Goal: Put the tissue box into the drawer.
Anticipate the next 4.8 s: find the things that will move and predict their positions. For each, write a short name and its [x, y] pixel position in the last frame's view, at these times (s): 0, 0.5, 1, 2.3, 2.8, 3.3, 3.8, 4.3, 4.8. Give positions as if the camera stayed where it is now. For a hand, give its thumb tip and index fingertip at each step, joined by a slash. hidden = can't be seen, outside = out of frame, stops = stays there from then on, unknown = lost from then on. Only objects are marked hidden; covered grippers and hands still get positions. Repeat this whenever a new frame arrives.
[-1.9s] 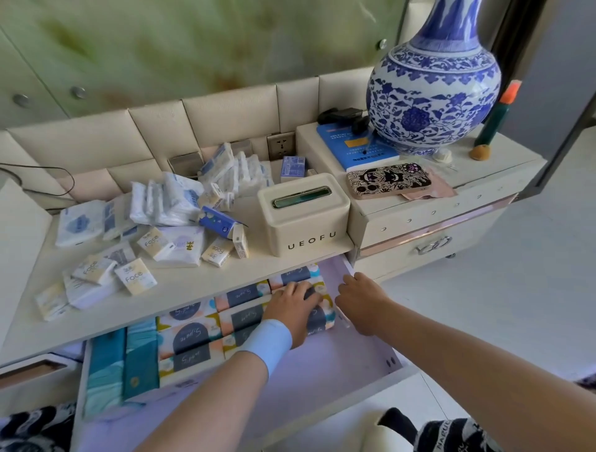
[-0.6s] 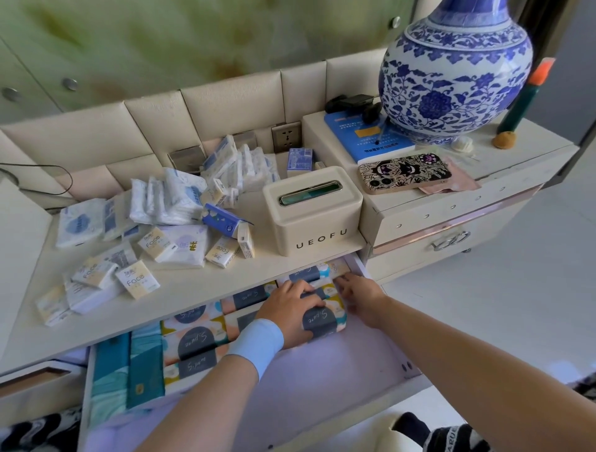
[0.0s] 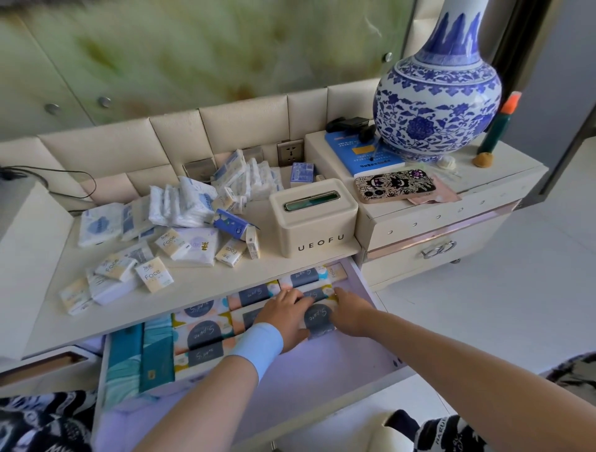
small cream pocket tissue pack: [155, 274] [155, 274] [159, 277] hidden [263, 280] [319, 300] [316, 307] [318, 308] [361, 302]
small cream pocket tissue pack: [172, 244] [172, 244] [172, 244] [185, 246] [259, 270] [316, 290] [313, 296] [315, 298] [358, 293]
small cream pocket tissue pack: [231, 252] [231, 252] [231, 252] [228, 265] [323, 296] [343, 299] [348, 304] [348, 304] hidden
left hand: [310, 328]/[313, 297] [212, 278]/[218, 259] [141, 284]/[169, 266] [179, 257]/[180, 238] [264, 293]/[258, 276] [317, 313]/[310, 297] [313, 315]/[306, 295] [316, 316]/[308, 295] [368, 314]/[363, 295]
right hand: [327, 313]/[331, 295] [259, 265]/[248, 251] [258, 249]/[240, 237] [234, 265]/[221, 250] [327, 306]/[331, 290] [359, 294]/[342, 277] [358, 298]/[343, 277] [359, 303]/[341, 293] [363, 311]/[356, 284]

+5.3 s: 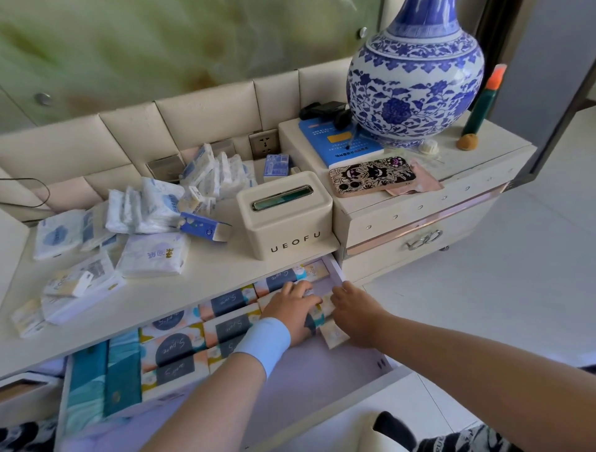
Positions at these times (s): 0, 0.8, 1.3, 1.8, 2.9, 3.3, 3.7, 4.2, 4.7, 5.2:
small cream pocket tissue pack: [333, 334] [336, 327] [328, 307] [326, 309] hidden hidden [334, 304] stops
small cream pocket tissue pack: [327, 306] [329, 291] stops
small cream pocket tissue pack: [28, 318] [28, 318] [28, 318] [28, 318] [38, 316] [42, 315] [94, 281] [156, 239] [171, 261] [202, 259]
small cream pocket tissue pack: [69, 283] [69, 283] [69, 283] [69, 283] [69, 283] [60, 291] [104, 283] [155, 274] [202, 265] [222, 267]
small cream pocket tissue pack: [191, 199] [191, 199] [191, 199] [191, 199] [191, 199] [191, 199] [194, 203] [198, 206] [225, 261] [242, 246]
left hand: [307, 325]/[320, 297] [296, 323]/[318, 298] [286, 318]/[313, 299] [296, 320]/[304, 285] [71, 293]/[74, 253] [47, 335]/[41, 281] [39, 278]/[10, 261] [149, 246]/[147, 211] [164, 281]/[167, 245] [198, 266]/[202, 233]
right hand: [346, 329]/[342, 314] [336, 337]/[331, 355] [325, 317]/[321, 316] [335, 310]/[330, 321] [139, 253]/[127, 241] [66, 297]/[58, 278] [150, 222]/[134, 198] [192, 217]/[183, 187] [198, 272]/[206, 259] [225, 190]/[229, 190]

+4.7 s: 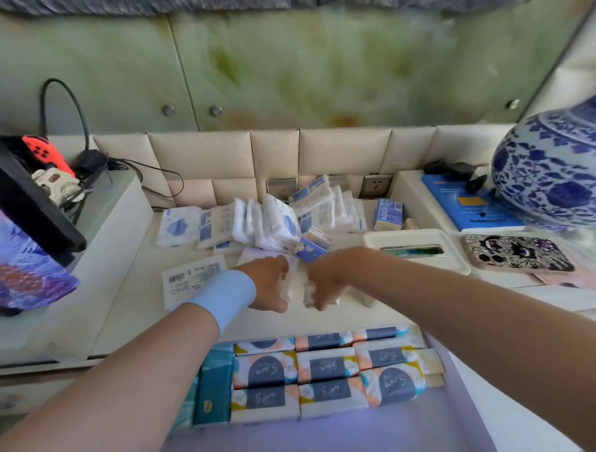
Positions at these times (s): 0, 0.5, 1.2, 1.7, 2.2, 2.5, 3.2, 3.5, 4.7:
blue tissue pack: [388, 213] [388, 213] [388, 213] [388, 213] [388, 213] [388, 213] [380, 207] [377, 205] [262, 328]
opened blue patterned tissue pack: [312, 250] [312, 250] [332, 246] [329, 251] stops
small cream pocket tissue pack: [286, 284] [314, 290] [315, 280] stops
small cream pocket tissue pack: [312, 296] [328, 299] stops
small cream pocket tissue pack: [328, 296] [343, 282] stops
small cream pocket tissue pack: [411, 224] hidden hidden [344, 208] [326, 230] [323, 227] [321, 210] [319, 231] [238, 311]
small cream pocket tissue pack: hidden hidden hidden hidden hidden [374, 227] [305, 187] [310, 207] [236, 284]
left hand: [285, 306]/[287, 267] [317, 300]/[322, 265] [339, 269]/[335, 253] [338, 216]/[334, 179] [323, 228]/[327, 209] [320, 222]/[321, 215] [318, 205]/[319, 199] [319, 225]/[317, 218] [240, 305]/[239, 291]
right hand: [320, 307]/[324, 294] [360, 230]/[359, 230] [402, 223]/[399, 217] [346, 205]/[346, 201] [373, 233]/[381, 226] [358, 226]/[367, 222] [333, 185]/[339, 200] [370, 211]/[377, 200] [285, 338]/[264, 325]

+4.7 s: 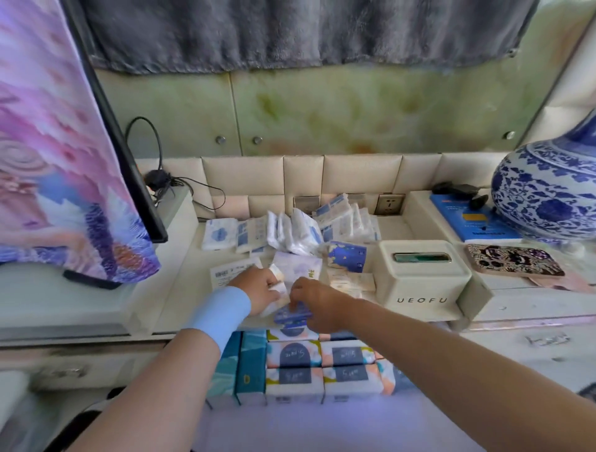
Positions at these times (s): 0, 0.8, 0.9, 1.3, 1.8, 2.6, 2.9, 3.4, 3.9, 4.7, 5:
small cream pocket tissue pack: [346, 292] [358, 306] [359, 307] [365, 315] [414, 339] stops
small cream pocket tissue pack: [277, 296] [320, 307] [324, 314] [349, 329] [402, 354] [385, 362] [380, 355] [399, 378] [400, 377] [400, 373] [400, 372]
small cream pocket tissue pack: [276, 274] [322, 292] [326, 297] [348, 310] [396, 342] [409, 341] [414, 341] [430, 334] hidden hidden hidden
left hand: [279, 290]/[276, 281] [324, 308]/[323, 296] [328, 312]/[329, 300] [351, 327]/[354, 313] [406, 358]/[400, 329] [392, 355]/[391, 338] [381, 339]/[386, 331] [400, 366]/[404, 354] [410, 373]/[422, 347] [414, 382]/[425, 353] [410, 378]/[422, 354]
right hand: [313, 321]/[295, 311] [341, 312]/[337, 289] [343, 318]/[340, 290] [380, 319]/[359, 303] [477, 356]/[469, 340] [464, 363]/[447, 322] [416, 358]/[433, 346] [454, 353]/[438, 340] [431, 358]/[422, 326] [465, 377]/[454, 346] [446, 361]/[438, 347]

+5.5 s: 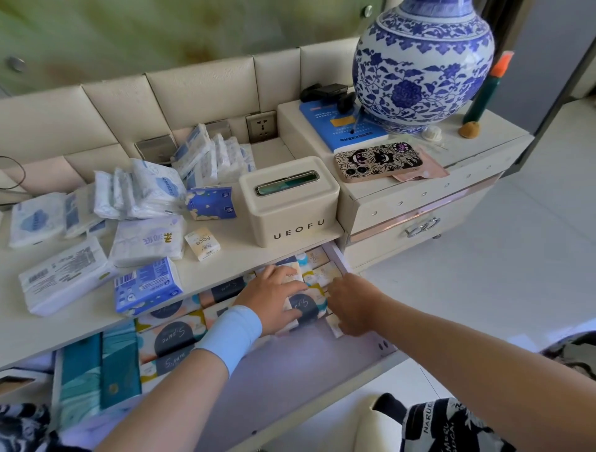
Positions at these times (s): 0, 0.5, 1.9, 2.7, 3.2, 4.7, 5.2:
small cream pocket tissue pack: [292, 271] [292, 271] [322, 277] hidden hidden hidden hidden
small cream pocket tissue pack: [287, 316] [287, 321] hidden [294, 292] [305, 278] hidden hidden
left hand: [302, 309]/[308, 283] [290, 341]/[297, 301] [319, 285]/[315, 271] [275, 296]/[302, 274] [313, 288]/[298, 263] [282, 280]/[276, 276] [242, 325]/[259, 289]
right hand: [337, 318]/[342, 305] [356, 320]/[344, 304] [316, 285]/[314, 273] [335, 298]/[322, 279] [324, 292]/[306, 255] [311, 295]/[293, 263] [343, 300]/[340, 289]

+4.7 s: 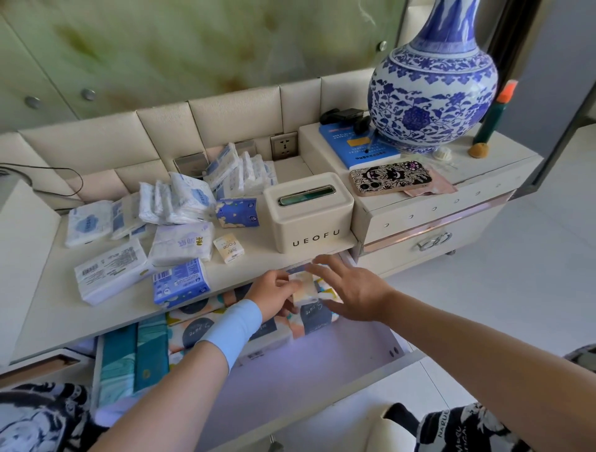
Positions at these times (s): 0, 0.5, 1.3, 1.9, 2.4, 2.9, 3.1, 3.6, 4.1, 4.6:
blue tissue pack: [180, 283] [180, 283] [180, 283] [180, 283] [180, 283] [180, 283] [180, 283] [180, 283] [180, 283] [180, 299]
small cream pocket tissue pack: [229, 248] [229, 248] [229, 248] [250, 253] [276, 269] [333, 278] [345, 271] [336, 268] stops
left hand: [299, 281]/[294, 278] [262, 323]/[278, 291] [308, 278]/[292, 250] [248, 260]/[246, 236] [284, 276]/[271, 262] [313, 310]/[305, 287] [277, 350]/[293, 300] [305, 324]/[307, 283] [245, 275]/[250, 259] [181, 307]/[173, 293]
right hand: [325, 298]/[310, 267] [355, 306]/[353, 296] [308, 285]/[298, 271] [366, 308]/[354, 293] [355, 303]/[341, 288] [344, 281]/[344, 274] [354, 286]/[348, 273] [352, 283]/[345, 265] [289, 275]/[286, 270] [195, 313]/[170, 277]

